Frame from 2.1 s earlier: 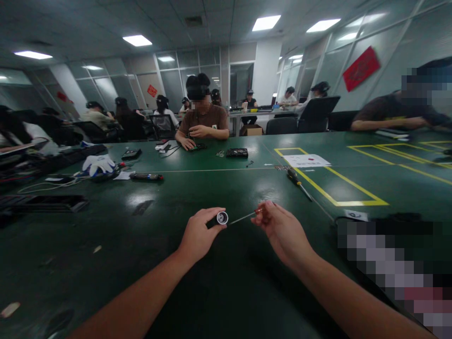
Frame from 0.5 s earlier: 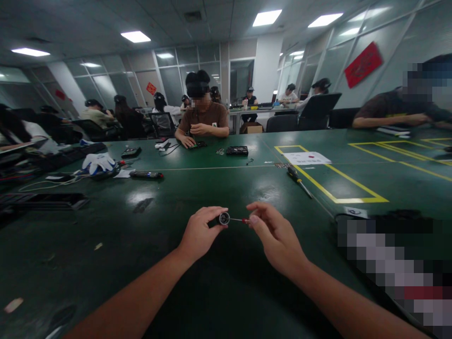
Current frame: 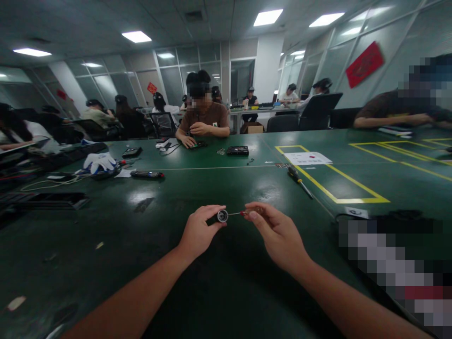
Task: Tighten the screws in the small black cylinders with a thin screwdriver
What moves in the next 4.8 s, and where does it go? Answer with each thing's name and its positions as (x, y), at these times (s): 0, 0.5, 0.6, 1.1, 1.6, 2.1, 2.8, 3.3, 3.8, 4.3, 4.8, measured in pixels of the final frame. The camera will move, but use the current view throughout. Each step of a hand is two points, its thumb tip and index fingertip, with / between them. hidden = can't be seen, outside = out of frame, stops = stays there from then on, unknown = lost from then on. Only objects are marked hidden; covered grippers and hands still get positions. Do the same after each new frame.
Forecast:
right hand: (249, 212)/(244, 207) (261, 200)/(256, 202) (257, 206)/(252, 204) (253, 215)/(247, 210) (249, 220)/(242, 214) (252, 217)/(245, 209) (252, 219)/(246, 212) (250, 219)/(243, 213) (251, 210)/(248, 210) (259, 201)/(253, 204) (251, 209)/(246, 207)

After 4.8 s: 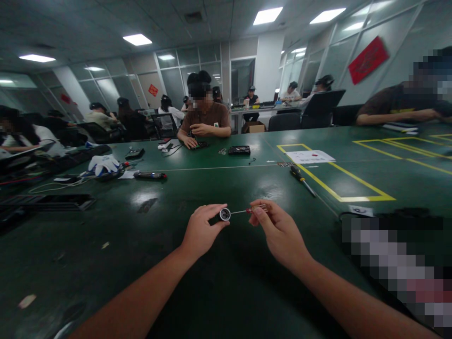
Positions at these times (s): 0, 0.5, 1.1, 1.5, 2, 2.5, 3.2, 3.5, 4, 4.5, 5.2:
thin red-handled screwdriver: (249, 210) (249, 212) (251, 209) (248, 209) (246, 213) (252, 210) (246, 214) (248, 211) (253, 209) (248, 213) (242, 217)
right hand: (254, 208)/(249, 206) (254, 208)/(251, 207) (261, 198)/(255, 202) (256, 202)/(250, 204) (252, 209)/(249, 208) (262, 198)/(257, 203) (254, 207)/(246, 212) (255, 205)/(251, 206) (264, 197)/(259, 203) (254, 209)/(248, 209) (246, 219)/(239, 216)

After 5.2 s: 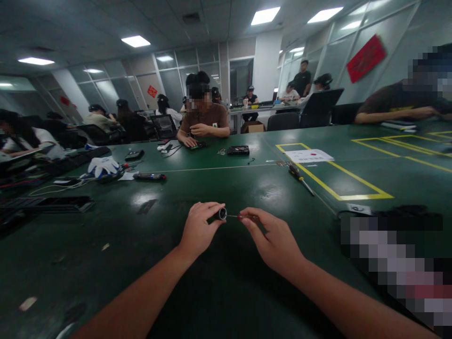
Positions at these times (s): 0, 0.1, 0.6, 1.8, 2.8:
thin red-handled screwdriver: (242, 217) (243, 215) (247, 212) (248, 211) (252, 208)
left hand: (222, 219)/(225, 205) (222, 219)/(225, 205) (222, 219)/(223, 205) (222, 218)/(223, 203) (226, 222)/(230, 218)
right hand: (245, 219)/(239, 216) (247, 216)/(241, 213) (253, 212)/(247, 208) (253, 209)/(249, 208) (256, 205)/(252, 205)

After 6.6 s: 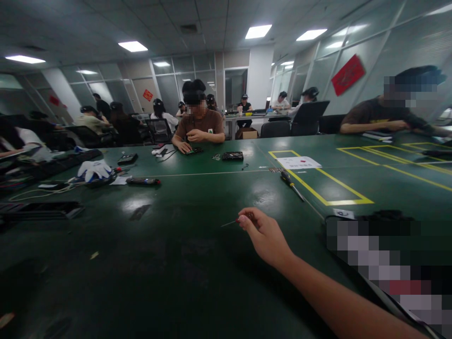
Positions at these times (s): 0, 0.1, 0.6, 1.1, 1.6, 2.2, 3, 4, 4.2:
small black cylinder with silver rim: hidden hidden hidden (67, 213) (207, 209) (215, 225) stops
right hand: (241, 215)/(237, 217) (240, 215)/(237, 217) (241, 215)/(237, 217) (242, 215)/(240, 212) (241, 215)/(245, 222) (245, 217)/(241, 214) (242, 222)/(236, 225) (250, 208)/(245, 210) (248, 212)/(242, 212)

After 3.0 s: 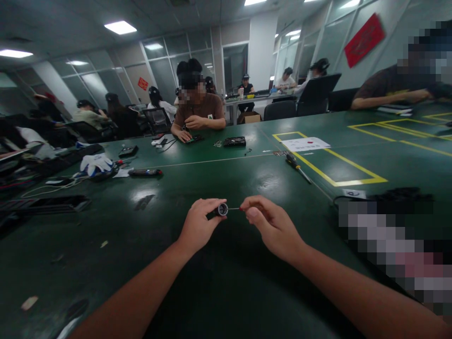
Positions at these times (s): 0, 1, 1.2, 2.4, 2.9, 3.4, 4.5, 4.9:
thin red-handled screwdriver: (242, 208) (246, 200) (245, 202) (251, 204) (246, 200) (243, 207) (246, 199) (245, 200)
right hand: (246, 207)/(240, 210) (255, 193)/(249, 195) (252, 197)/(246, 197) (258, 186)/(254, 197) (253, 192)/(248, 195) (250, 195)/(240, 203) (255, 191)/(249, 194) (252, 193)/(247, 195)

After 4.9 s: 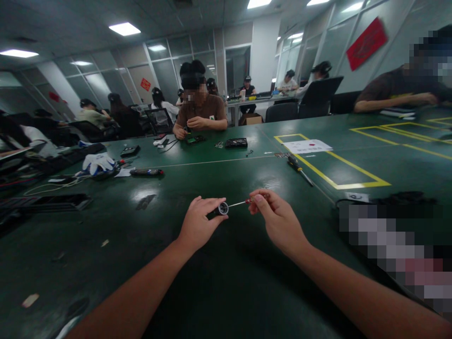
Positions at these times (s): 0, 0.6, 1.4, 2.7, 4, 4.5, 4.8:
right hand: (254, 195)/(249, 197) (254, 192)/(249, 196) (255, 193)/(249, 194) (253, 195)/(249, 202) (253, 194)/(250, 198) (260, 188)/(256, 193) (253, 195)/(248, 196)

